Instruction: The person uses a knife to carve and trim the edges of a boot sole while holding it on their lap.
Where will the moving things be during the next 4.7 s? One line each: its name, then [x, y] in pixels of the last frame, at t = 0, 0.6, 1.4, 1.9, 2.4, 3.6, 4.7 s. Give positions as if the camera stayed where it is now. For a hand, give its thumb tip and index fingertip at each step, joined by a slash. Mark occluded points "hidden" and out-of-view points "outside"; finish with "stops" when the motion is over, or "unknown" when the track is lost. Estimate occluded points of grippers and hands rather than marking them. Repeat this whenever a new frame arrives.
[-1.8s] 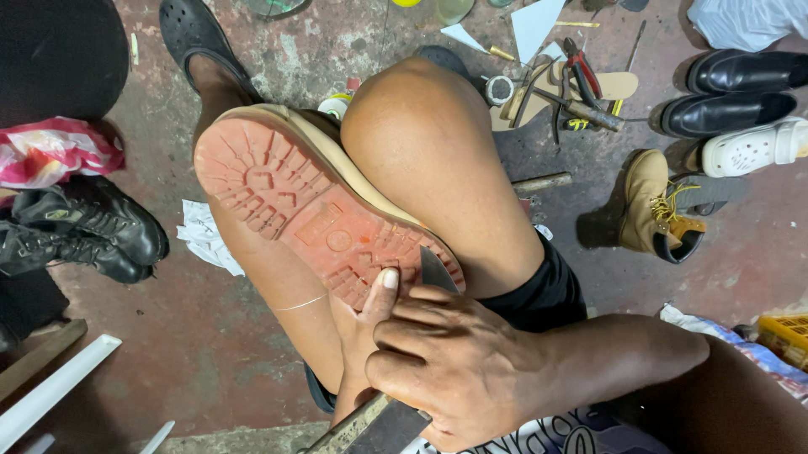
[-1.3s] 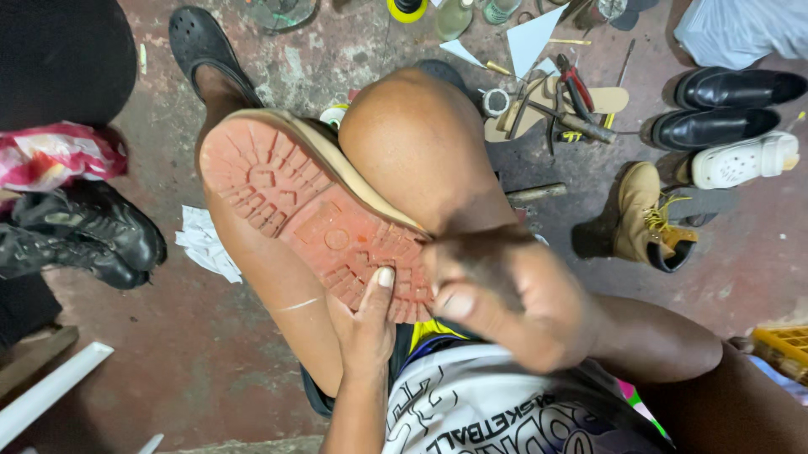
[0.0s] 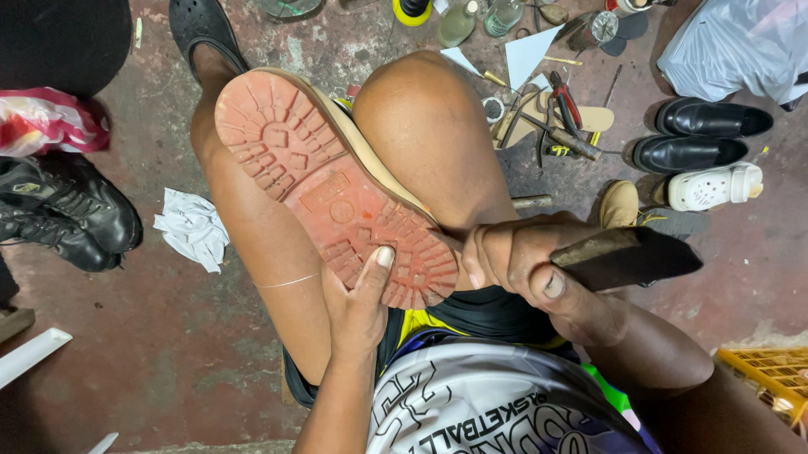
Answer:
long dark cobbler's knife: [555, 259] [528, 263] [690, 206] [581, 254] [570, 257] [511, 225] [461, 378]
right hand: [553, 281]/[543, 297] [498, 276]/[499, 301] outside/[729, 228] [636, 266]/[574, 289] [610, 274]/[564, 298] [488, 241]/[495, 269] [415, 447]/[433, 411]

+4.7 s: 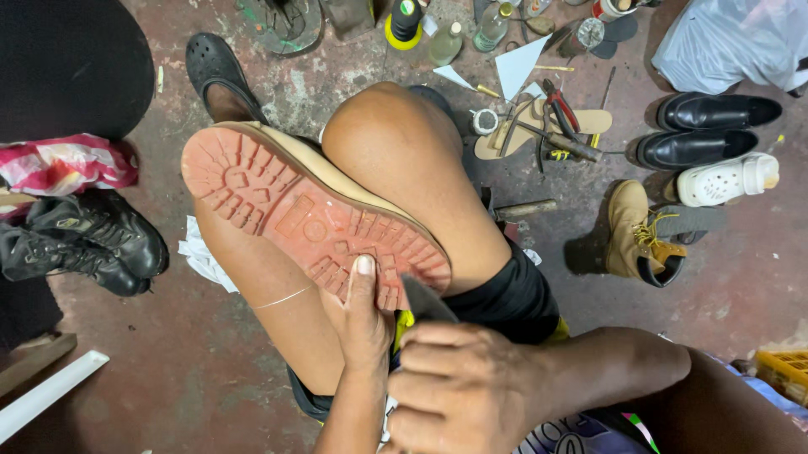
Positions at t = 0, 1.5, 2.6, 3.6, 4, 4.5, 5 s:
long dark cobbler's knife: [448, 385] [403, 353] [408, 361] [506, 280] [546, 254] [532, 257] [499, 263]
left hand: [365, 263]/[332, 227] [389, 321]/[403, 309] [372, 316]/[390, 307] [375, 266]/[341, 230] [372, 263]/[338, 226] [373, 262]/[346, 226] [383, 262]/[350, 231]
right hand: outside/[421, 419] [398, 397]/[388, 368] [393, 439]/[389, 376] [469, 300]/[487, 310] [540, 265]/[529, 294] [522, 267]/[524, 297] [464, 276]/[491, 294]

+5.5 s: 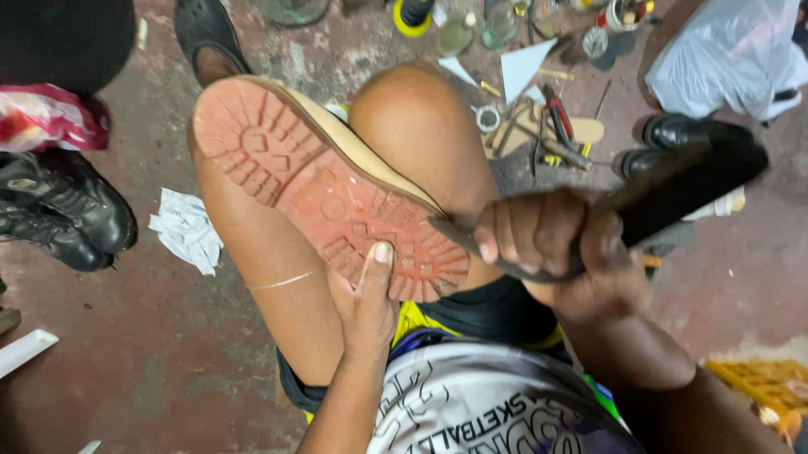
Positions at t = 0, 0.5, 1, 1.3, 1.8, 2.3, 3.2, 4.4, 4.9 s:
tan boot with reddish sole: [326, 193] [323, 194] [322, 194] [321, 194] [320, 197] [320, 190] [321, 191] [315, 180] [317, 187]
long dark cobbler's knife: [587, 227] [596, 262] [564, 251] [536, 244] [532, 261] [503, 367] [456, 348] [418, 332] [674, 229]
left hand: [382, 251]/[357, 213] [376, 246]/[343, 207] [377, 246]/[348, 207] [379, 248]/[358, 213] [381, 250]/[347, 213] [377, 241]/[364, 208] [380, 246]/[342, 207] [380, 247]/[365, 221] [373, 237]/[344, 199]
right hand: [643, 234]/[580, 279] [619, 284]/[580, 304] [564, 261]/[562, 298] [524, 259]/[522, 291] [509, 282]/[518, 299] [467, 438]/[498, 385] [422, 415]/[450, 359] [371, 362]/[401, 336] [598, 255]/[591, 272]

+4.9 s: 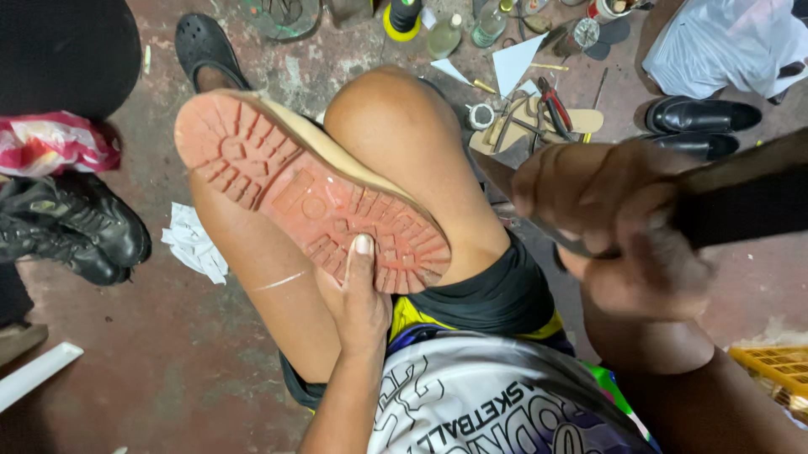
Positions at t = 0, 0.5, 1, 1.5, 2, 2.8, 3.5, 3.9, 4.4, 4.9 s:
long dark cobbler's knife: [644, 214] [566, 261] [524, 238] [511, 260] [486, 358] [446, 342] [428, 335] [400, 329] [439, 345] [619, 269]
left hand: [367, 240]/[338, 205] [360, 236]/[335, 200] [362, 237]/[331, 199] [368, 236]/[336, 201] [367, 235]/[337, 199] [366, 237]/[337, 201] [368, 247]/[335, 215] [377, 257]/[357, 232] [365, 245]/[334, 208] [361, 243]/[340, 211]
right hand: [571, 243]/[572, 262] [569, 280]/[547, 302] [515, 253]/[517, 283] [487, 279]/[485, 284] [448, 407]/[476, 369] [407, 396]/[439, 355] [408, 378]/[419, 350] [382, 355]/[398, 341] [416, 394]/[432, 367] [625, 273]/[583, 306]

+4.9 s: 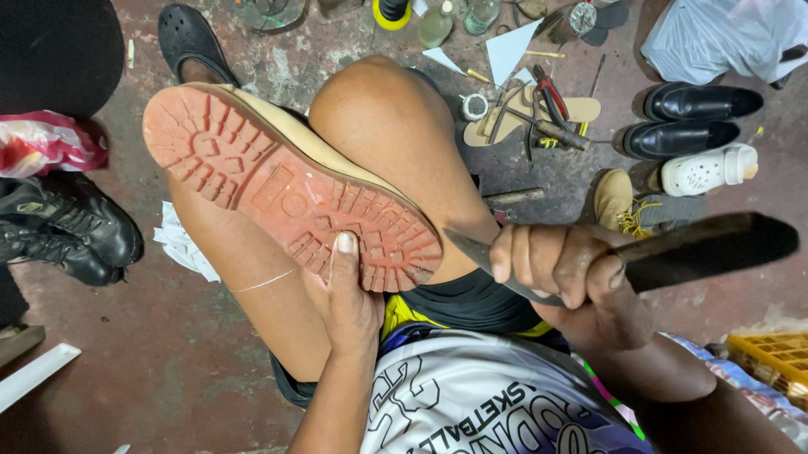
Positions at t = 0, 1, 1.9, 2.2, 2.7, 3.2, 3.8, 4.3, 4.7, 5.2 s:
tan boot with reddish sole: [289, 190] [287, 186] [285, 185] [292, 187] [288, 184] [285, 181] [293, 185] [285, 182] [274, 178] [276, 187]
long dark cobbler's knife: [606, 265] [532, 270] [553, 253] [504, 354] [466, 343] [440, 334] [417, 325] [520, 318] [683, 275] [576, 274]
left hand: [347, 240]/[325, 207] [352, 239]/[317, 203] [350, 236]/[317, 202] [354, 238]/[322, 197] [350, 234]/[316, 197] [348, 236]/[319, 198] [355, 228]/[334, 194] [346, 232]/[301, 195] [328, 228]/[320, 188] [356, 227]/[324, 190]
right hand: [611, 270]/[570, 303] [521, 289]/[515, 305] [550, 279]/[527, 292] [479, 401]/[492, 367] [425, 411]/[463, 368] [393, 386]/[437, 353] [393, 359]/[425, 331] [509, 399]/[495, 315] [693, 299]/[620, 302] [593, 294]/[559, 318]

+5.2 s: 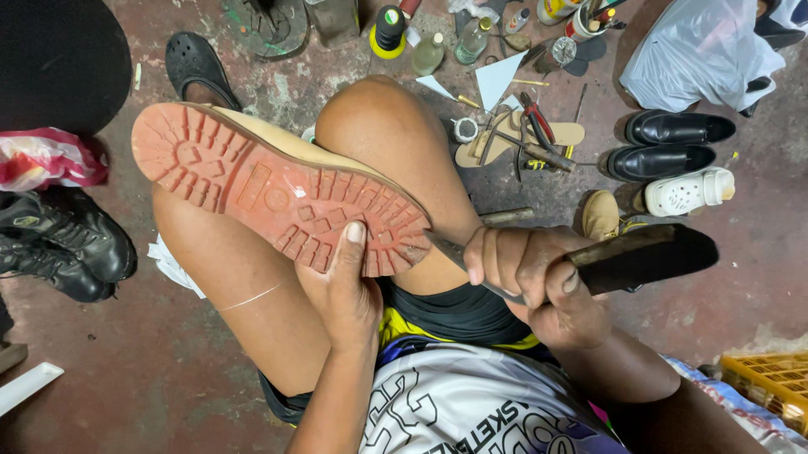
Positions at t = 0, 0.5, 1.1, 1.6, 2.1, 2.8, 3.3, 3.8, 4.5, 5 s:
long dark cobbler's knife: [562, 265] [560, 259] [542, 263] [530, 282] [518, 230] [496, 345] [461, 331] [446, 323] [438, 317] [417, 316]
right hand: [576, 278]/[548, 310] [566, 266]/[544, 301] [540, 270]/[523, 301] [520, 308]/[492, 301] [509, 254]/[495, 273] [462, 429]/[477, 378] [415, 392]/[451, 353] [402, 381]/[439, 343] [397, 377]/[448, 337] [374, 368]/[408, 334]

